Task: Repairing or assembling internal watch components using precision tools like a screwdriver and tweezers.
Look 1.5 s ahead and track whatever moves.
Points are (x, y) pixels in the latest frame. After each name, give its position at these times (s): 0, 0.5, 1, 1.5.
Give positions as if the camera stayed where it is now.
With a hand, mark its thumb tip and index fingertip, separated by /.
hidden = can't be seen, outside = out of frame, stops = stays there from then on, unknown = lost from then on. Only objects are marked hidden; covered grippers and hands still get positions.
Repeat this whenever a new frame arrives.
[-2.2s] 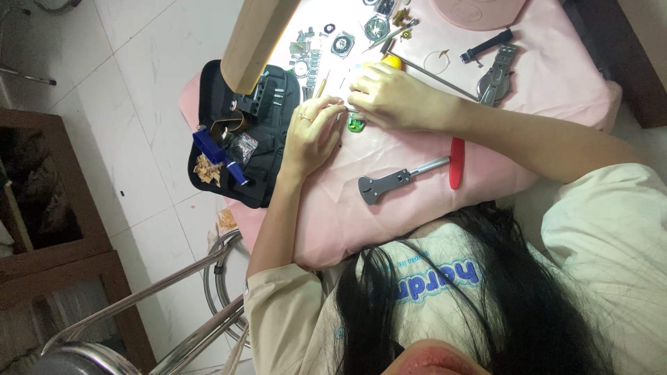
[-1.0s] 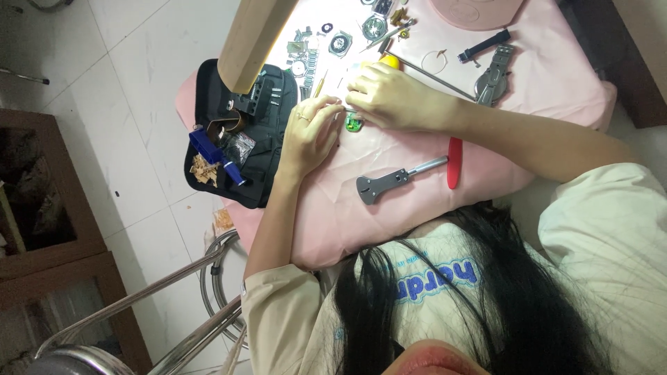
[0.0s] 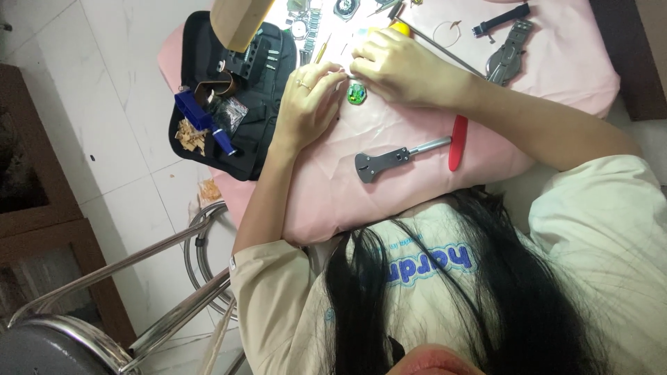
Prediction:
left hand: (341, 84)/(342, 76) (328, 79)/(326, 68) (304, 72)/(307, 59) (306, 73)/(306, 50)
right hand: (352, 75)/(361, 70) (358, 73)/(369, 72) (366, 38)/(379, 32) (359, 40)/(367, 35)

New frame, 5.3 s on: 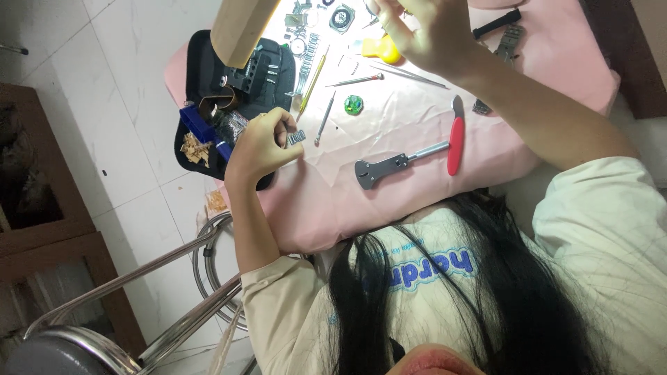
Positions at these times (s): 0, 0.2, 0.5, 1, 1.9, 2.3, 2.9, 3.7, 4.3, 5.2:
short metal watch band segment: (295, 138) (297, 136) (296, 135) (306, 127) (327, 110) (342, 119) (344, 99) (351, 75) (348, 88) (338, 95)
left hand: (293, 148)/(290, 136) (293, 147)/(293, 138) (295, 146)/(288, 139) (280, 120)/(274, 127) (330, 104)/(287, 68) (345, 118)/(283, 73) (344, 114)/(293, 76) (340, 111)/(324, 87) (336, 110)/(338, 92) (335, 106)/(336, 94)

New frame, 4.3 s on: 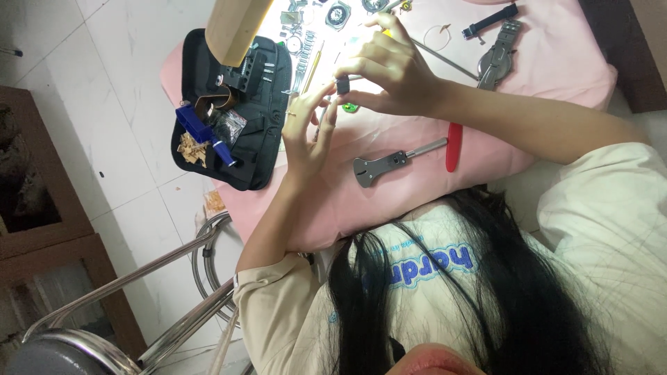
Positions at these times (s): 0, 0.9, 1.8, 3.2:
short metal watch band segment: (343, 84) (332, 92) (334, 96) (334, 100)
left hand: (331, 106)/(332, 88) (329, 102)/(331, 91) (329, 103)/(328, 96) (331, 104)/(325, 109)
right hand: (331, 90)/(340, 74) (335, 110)/(329, 79) (336, 103)/(339, 83) (334, 100)/(335, 88)

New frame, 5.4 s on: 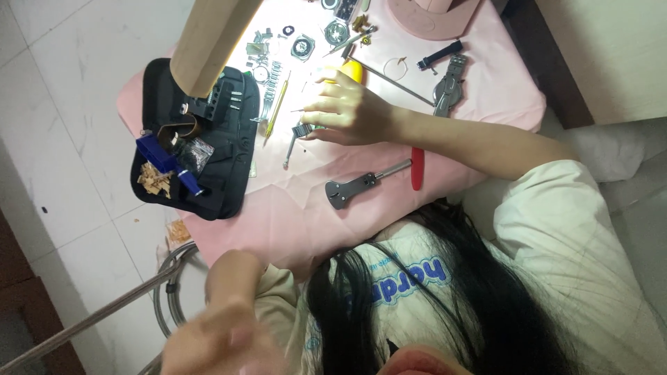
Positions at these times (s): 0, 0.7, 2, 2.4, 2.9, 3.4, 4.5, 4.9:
short metal watch band segment: (302, 130) (309, 127) (310, 129) (310, 129) (308, 130) (310, 132) (318, 132) (319, 125)
left hand: outside/(203, 334) (306, 131)/(302, 115) (298, 136)/(301, 132) (296, 135)/(300, 133) (301, 135)/(304, 132) (307, 139)/(309, 123) (321, 145)/(315, 119) (323, 147)/(310, 119)
right hand: (302, 136)/(304, 121) (306, 129)/(308, 120) (311, 139)/(310, 119) (309, 141)/(309, 118) (310, 143)/(311, 120) (310, 139)/(305, 116) (318, 146)/(303, 111) (311, 135)/(298, 110)

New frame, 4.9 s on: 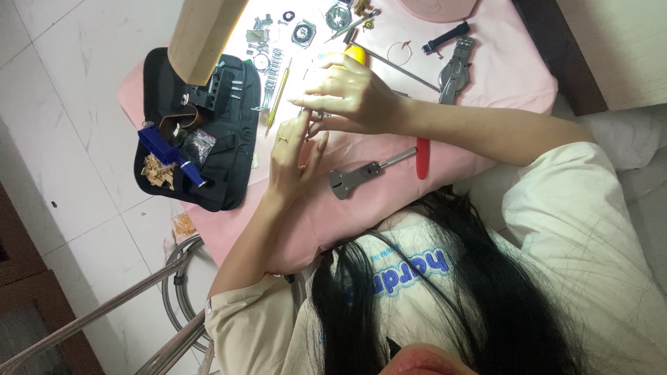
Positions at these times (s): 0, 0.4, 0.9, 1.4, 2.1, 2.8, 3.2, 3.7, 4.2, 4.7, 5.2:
short metal watch band segment: (316, 116) (316, 113) (319, 106) (320, 110) (321, 109) (318, 108) (319, 106) (319, 103) hidden hidden hidden
left hand: (322, 138)/(307, 110) (314, 133)/(304, 108) (299, 122)/(286, 100) (300, 125)/(289, 105) (301, 126)/(292, 107) (302, 127)/(292, 108) (302, 128)/(293, 108) (303, 127)/(288, 106) (324, 134)/(292, 100) (320, 134)/(310, 117) (319, 134)/(312, 128)
right hand: (309, 126)/(294, 100) (309, 122)/(297, 97) (306, 112)/(310, 98) (309, 117)/(318, 105) (312, 108)/(319, 104) (307, 110)/(316, 104) (309, 111)/(313, 102) (307, 114)/(317, 99) (310, 116)/(308, 106) (308, 126)/(297, 115) (310, 126)/(290, 117)

